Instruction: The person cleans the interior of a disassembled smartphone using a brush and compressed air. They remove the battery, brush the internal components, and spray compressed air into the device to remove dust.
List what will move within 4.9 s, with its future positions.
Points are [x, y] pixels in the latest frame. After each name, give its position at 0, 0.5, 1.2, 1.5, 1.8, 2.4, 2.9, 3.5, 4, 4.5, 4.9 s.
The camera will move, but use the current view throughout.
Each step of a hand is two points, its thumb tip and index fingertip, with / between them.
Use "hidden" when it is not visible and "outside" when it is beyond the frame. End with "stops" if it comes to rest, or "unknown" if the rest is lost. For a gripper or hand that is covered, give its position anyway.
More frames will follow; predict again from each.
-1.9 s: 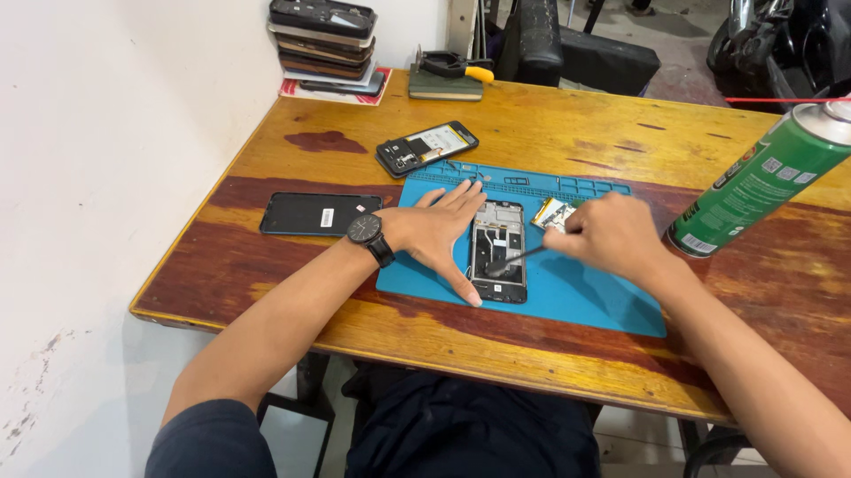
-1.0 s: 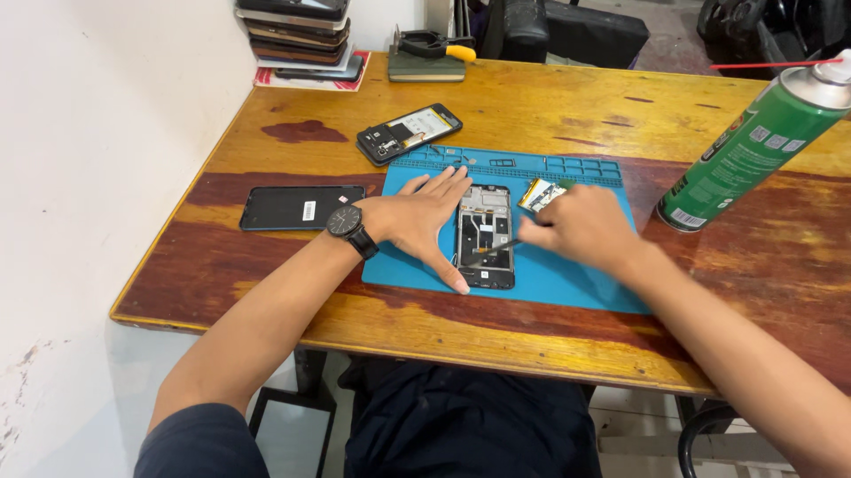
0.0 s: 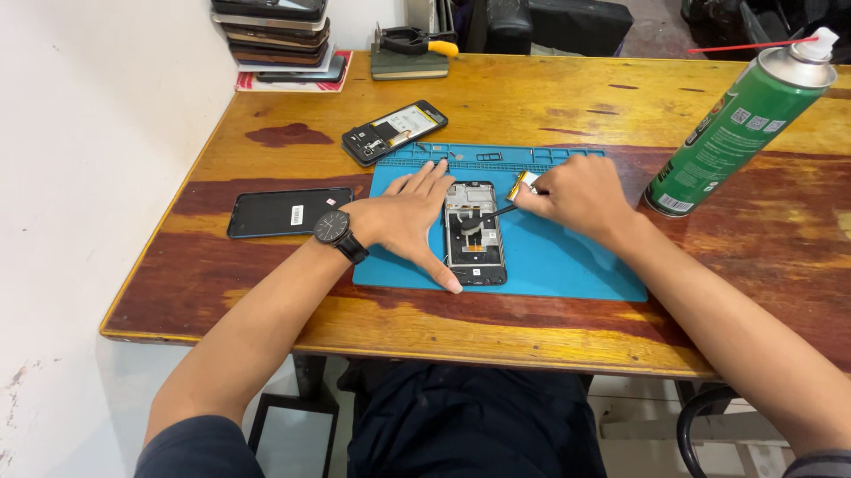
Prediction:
small black cleaning brush: [492, 215] [484, 231] [484, 232] [485, 232] [479, 220] [484, 208] [479, 208] [483, 215] [481, 211] [490, 234] [487, 228]

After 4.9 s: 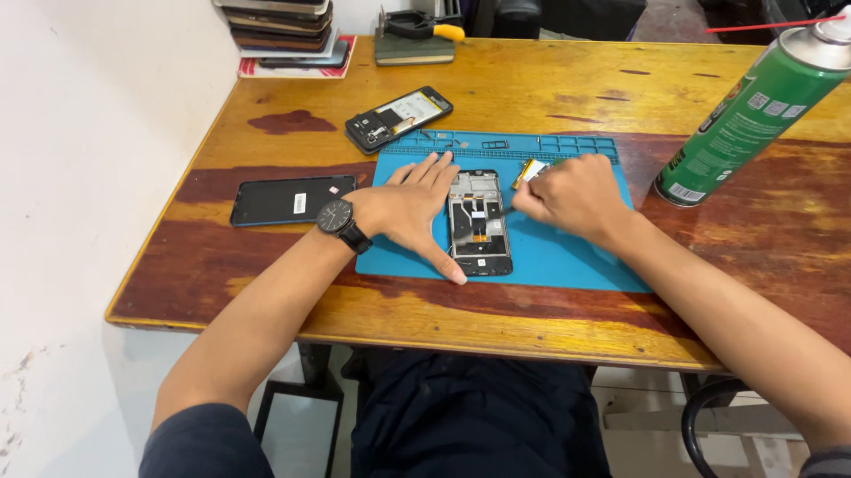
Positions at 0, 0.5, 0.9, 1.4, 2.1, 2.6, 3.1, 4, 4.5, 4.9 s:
small black cleaning brush: [491, 219] [485, 196] [483, 198] [495, 234] [496, 233] [488, 192] [491, 210] [496, 234] [492, 208] [494, 192]

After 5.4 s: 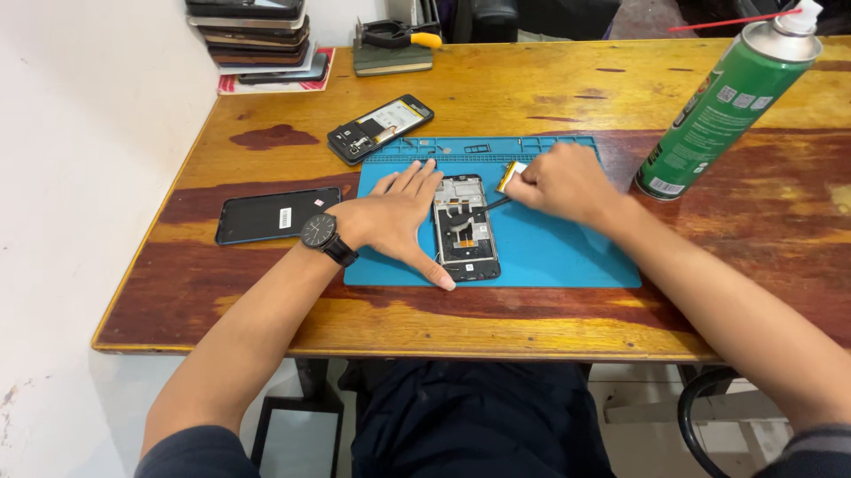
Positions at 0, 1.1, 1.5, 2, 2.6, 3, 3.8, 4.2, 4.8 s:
small black cleaning brush: [484, 210] [486, 218] [486, 216] [483, 201] [482, 235] [489, 223] [494, 202] [483, 200] [481, 227]
right hand: [507, 184]/[535, 194] [510, 186]/[536, 193] [508, 185]/[536, 193] [512, 183]/[537, 192] [503, 204]/[534, 210] [509, 198]/[538, 206] [518, 179]/[543, 187] [510, 180]/[537, 189] [507, 190]/[533, 197]

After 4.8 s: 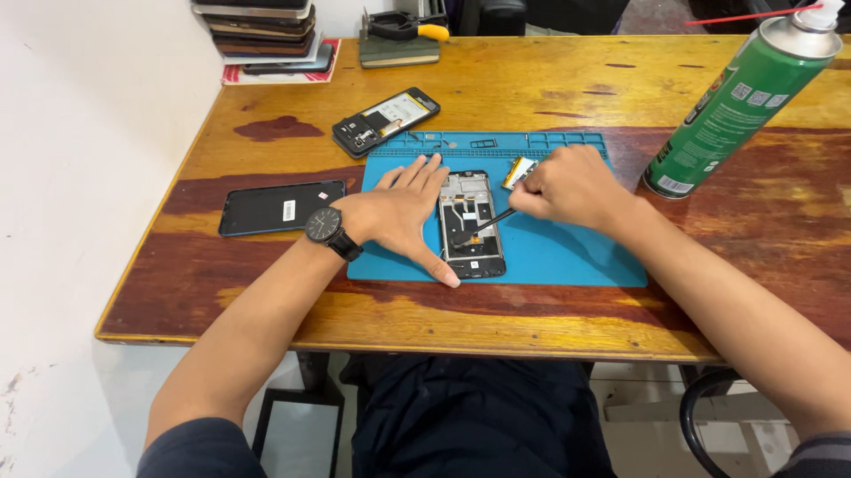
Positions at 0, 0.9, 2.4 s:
small black cleaning brush: [488, 223] [492, 196] [485, 215]

